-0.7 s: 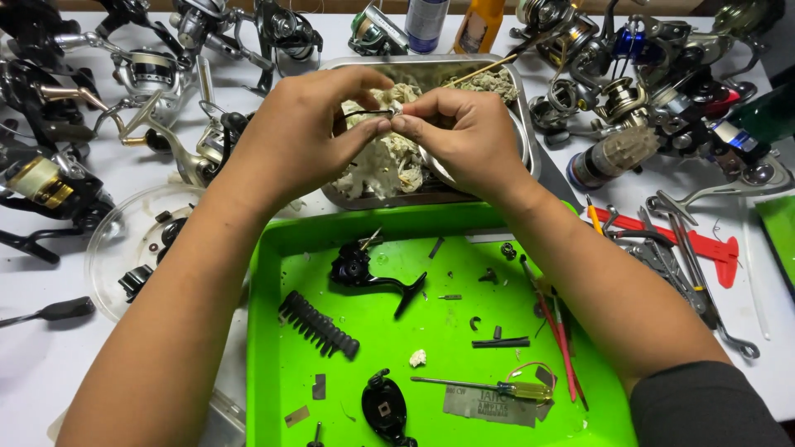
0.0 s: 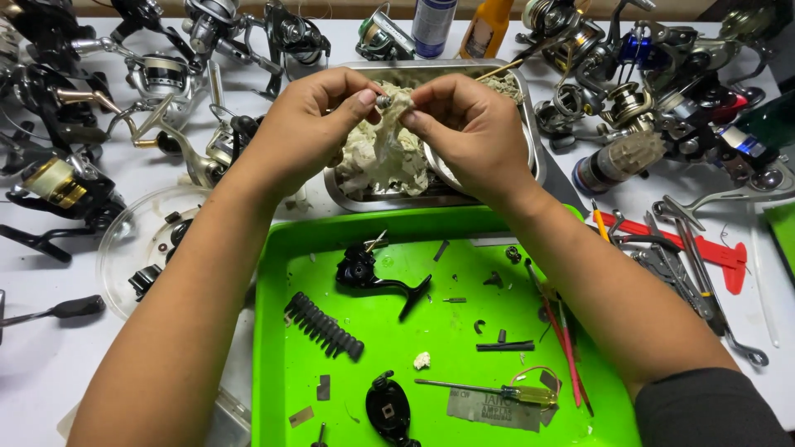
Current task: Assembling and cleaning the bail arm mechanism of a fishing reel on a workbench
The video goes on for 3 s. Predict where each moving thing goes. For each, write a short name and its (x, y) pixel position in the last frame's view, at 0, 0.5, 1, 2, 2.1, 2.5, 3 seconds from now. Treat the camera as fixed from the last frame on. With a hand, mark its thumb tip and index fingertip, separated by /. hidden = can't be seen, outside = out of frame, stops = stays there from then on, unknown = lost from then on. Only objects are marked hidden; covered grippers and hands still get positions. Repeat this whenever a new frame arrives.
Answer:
bail wire with small silver roller end: (380, 102) (391, 114) (391, 103) (389, 76) (411, 89) (464, 170) (441, 275)
stained off-white cleaning rag: (395, 134) (392, 154) (404, 151) (396, 150) stops
left hand: (375, 96)/(382, 106) (379, 106)/(384, 118) (381, 110)/(381, 115) (380, 75)/(392, 78) (403, 84)/(413, 90) (450, 167)/(465, 168) (436, 282)/(447, 273)
right hand: (404, 118)/(410, 100) (404, 117)/(402, 109) (407, 111)/(402, 124) (403, 105)/(409, 70) (417, 108)/(425, 64) (470, 185)/(469, 167) (445, 279)/(446, 259)

